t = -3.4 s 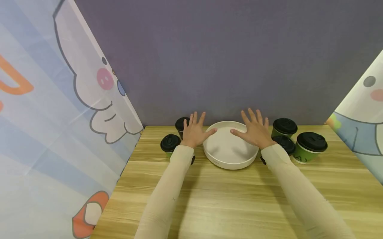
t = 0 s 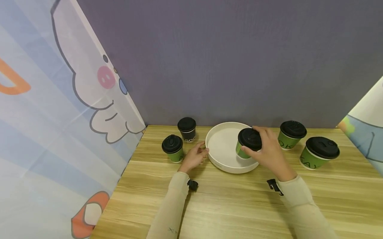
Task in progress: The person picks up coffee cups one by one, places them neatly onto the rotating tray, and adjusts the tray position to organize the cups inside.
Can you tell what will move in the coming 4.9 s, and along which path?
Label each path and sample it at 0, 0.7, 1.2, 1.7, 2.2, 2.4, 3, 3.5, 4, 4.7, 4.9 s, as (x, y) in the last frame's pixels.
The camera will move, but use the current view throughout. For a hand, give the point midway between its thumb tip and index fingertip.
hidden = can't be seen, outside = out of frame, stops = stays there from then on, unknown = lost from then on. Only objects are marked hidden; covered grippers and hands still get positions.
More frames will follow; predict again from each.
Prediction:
green coffee cup with black lid: (248, 143) (238, 150) (235, 151) (236, 151) (236, 151) (236, 151) (232, 151) (228, 149) (224, 147) stops
left hand: (207, 146) (208, 146) (207, 145) (213, 150) (214, 153) (214, 152) (213, 150) (210, 148) (208, 146) stops
right hand: (250, 139) (237, 147) (235, 148) (237, 145) (281, 129) (298, 127) (324, 135) (325, 138) (326, 141) (330, 136) (331, 134)

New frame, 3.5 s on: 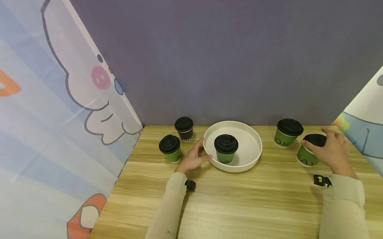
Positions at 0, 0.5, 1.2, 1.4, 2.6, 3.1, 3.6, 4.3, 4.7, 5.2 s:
green coffee cup with black lid: (226, 148) (222, 146) (221, 145) (220, 144) (219, 144) (219, 144) (219, 144) (218, 143) (217, 142) (217, 140)
green coffee cup with black lid: (312, 150) (312, 150) (315, 146) (316, 143) (272, 137) (257, 138) (246, 146) (240, 149) (239, 150) (236, 150)
right hand: (322, 135) (323, 138) (327, 134) (327, 131) (277, 130) (260, 135) (247, 142) (240, 146) (238, 146) (236, 147)

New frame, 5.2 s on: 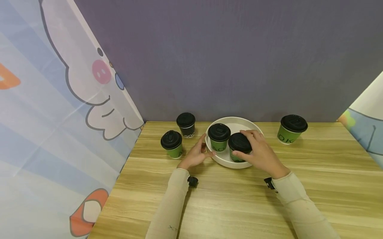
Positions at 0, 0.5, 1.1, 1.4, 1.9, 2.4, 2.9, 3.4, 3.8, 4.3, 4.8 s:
green coffee cup with black lid: (219, 137) (218, 136) (217, 133) (217, 132) (218, 131) stops
green coffee cup with black lid: (239, 147) (237, 147) (234, 147) (232, 146) (230, 146) (230, 146) (230, 146) (230, 146) (230, 146) (229, 146) (227, 145)
right hand: (239, 144) (238, 144) (258, 131) (279, 126) (291, 127) (293, 130) (294, 132) (298, 131) (298, 131) (297, 128) (296, 124)

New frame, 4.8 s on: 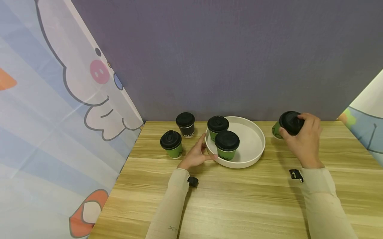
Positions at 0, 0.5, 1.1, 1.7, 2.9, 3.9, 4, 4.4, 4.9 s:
green coffee cup with black lid: (218, 128) (218, 127) (219, 125) (220, 124) (222, 122) (223, 122) (223, 122) (225, 121) (228, 120)
green coffee cup with black lid: (227, 145) (224, 144) (222, 143) (221, 142) (218, 139) (218, 138) (218, 138) (216, 136) (215, 133)
green coffee cup with black lid: (288, 125) (278, 125) (260, 135) (249, 144) (240, 148) (240, 147) (239, 147) (236, 148) (231, 147)
right hand: (296, 123) (285, 123) (265, 131) (251, 139) (239, 147) (240, 143) (242, 140) (253, 137) (261, 140)

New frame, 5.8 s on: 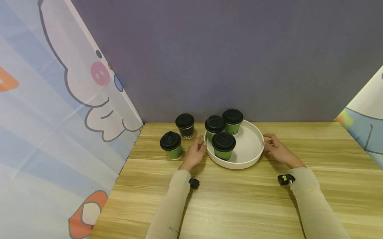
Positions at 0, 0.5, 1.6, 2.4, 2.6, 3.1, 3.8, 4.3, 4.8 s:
green coffee cup with black lid: (233, 121) (234, 121) (239, 122) (243, 124) (243, 124) (243, 124) (245, 125) (247, 127) (247, 128)
green coffee cup with black lid: (214, 128) (215, 127) (218, 123) (221, 121) (221, 121) (221, 121) (224, 120) (226, 120) (228, 119)
green coffee cup with black lid: (223, 146) (222, 145) (217, 142) (215, 137) (215, 137) (215, 137) (214, 135) (214, 132) (213, 129)
green coffee cup with black lid: (172, 145) (172, 145) (173, 145) (180, 144) (184, 144) (190, 145) (195, 143) (199, 140) (207, 141)
left hand: (204, 139) (204, 137) (174, 137) (181, 137) (185, 137) (192, 137) (197, 135) (202, 134) (209, 137)
right hand: (267, 139) (265, 144) (263, 148) (262, 149) (261, 149) (265, 142) (264, 144) (263, 146) (262, 148)

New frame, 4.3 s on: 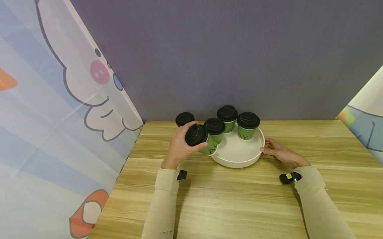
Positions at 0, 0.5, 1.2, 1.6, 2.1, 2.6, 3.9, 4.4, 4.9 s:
green coffee cup with black lid: (200, 139) (208, 140) (218, 143) (221, 144) stops
left hand: (203, 133) (210, 136) (222, 141) (223, 142) (225, 141) (225, 139) (224, 138) (201, 129) (190, 128)

